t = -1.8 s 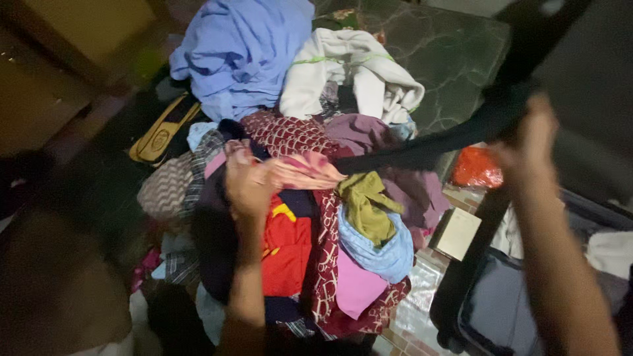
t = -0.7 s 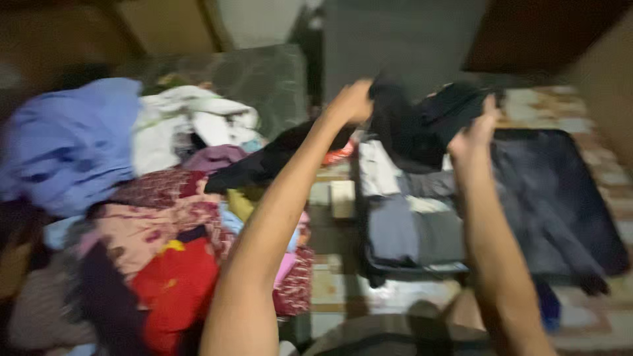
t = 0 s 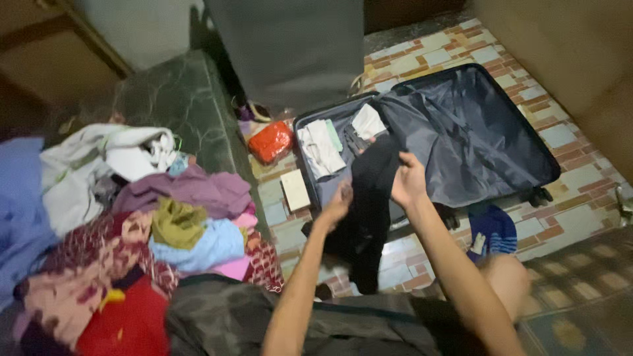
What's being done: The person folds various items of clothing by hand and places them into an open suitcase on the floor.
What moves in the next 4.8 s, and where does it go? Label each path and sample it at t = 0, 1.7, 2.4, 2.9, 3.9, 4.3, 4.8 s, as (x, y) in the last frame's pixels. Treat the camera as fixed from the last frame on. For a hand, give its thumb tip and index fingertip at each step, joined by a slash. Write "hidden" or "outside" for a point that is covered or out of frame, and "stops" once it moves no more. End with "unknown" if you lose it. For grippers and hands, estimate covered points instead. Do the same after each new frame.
black pants: (370, 208) (416, 29) (352, 186) (352, 159) (359, 152) (358, 163) (361, 156)
left hand: (352, 191)/(350, 182) outside/(277, 16) (308, 203)/(302, 202) (308, 159)/(313, 157) (357, 172)/(364, 164) (338, 166)/(347, 153) (342, 156)/(339, 150)
right hand: (401, 150)/(372, 140) (511, 44)/(493, 18) (399, 201)/(392, 199) (401, 154)/(398, 156) (364, 174)/(366, 162) (374, 181)/(370, 173) (390, 160)/(383, 152)

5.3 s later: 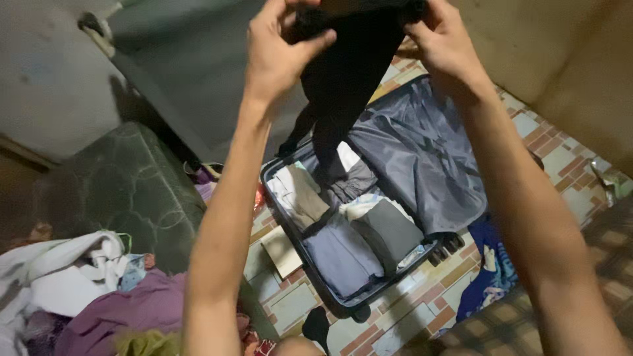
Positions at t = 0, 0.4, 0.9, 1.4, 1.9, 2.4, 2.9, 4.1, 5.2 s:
black pants: (346, 64) (345, 88) (339, 149) (336, 213) (328, 154) (319, 133) (331, 206) (312, 134) (342, 235)
left hand: (330, 40)/(316, 6) outside (289, 128)/(298, 123) (330, 225)/(334, 226) (298, 152)/(287, 129) (284, 141)/(283, 122) (312, 245)/(318, 238) (273, 118)/(260, 94) (323, 298)/(326, 289)
right hand: (402, 23)/(393, 7) outside (374, 87)/(367, 91) (352, 217)/(350, 208) (351, 134)/(345, 112) (353, 126)/(351, 111) (369, 239)/(361, 233) (336, 100)/(331, 78) (383, 281)/(375, 272)

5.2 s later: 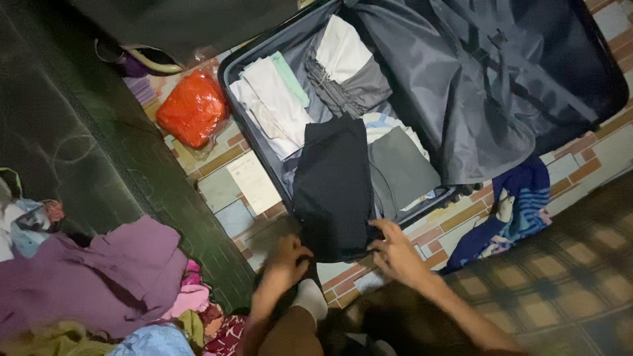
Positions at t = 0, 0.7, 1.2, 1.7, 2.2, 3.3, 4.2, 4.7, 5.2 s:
black pants: (334, 188) (338, 156) (333, 176) (334, 187) (326, 186) (392, 75) (388, 112) (377, 119) (370, 121)
left hand: (305, 261)/(309, 251) (322, 197)/(317, 169) (310, 224)/(318, 212) (314, 184)/(312, 175) (323, 172)/(315, 155) (320, 174)/(311, 160) (325, 180)/(314, 163) (330, 186)/(319, 161) (330, 194)/(323, 167)
right hand: (379, 252)/(371, 242) (357, 197)/(359, 166) (365, 219)/(358, 208) (363, 185)/(360, 175) (343, 202)/(339, 167) (401, 111)/(401, 85) (365, 131)/(372, 117) (369, 129)/(381, 108) (369, 137)/(378, 114)

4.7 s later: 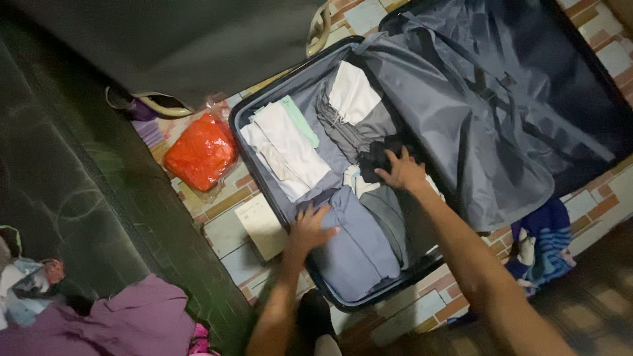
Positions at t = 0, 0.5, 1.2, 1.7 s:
black pants: (384, 160) (377, 162) (377, 205) (377, 205)
left hand: (338, 230)/(326, 204) (338, 238)/(330, 209) (338, 323)/(327, 284) outside
right hand: (377, 171)/(387, 149) (377, 178)/(385, 154) (365, 267)/(359, 233) outside

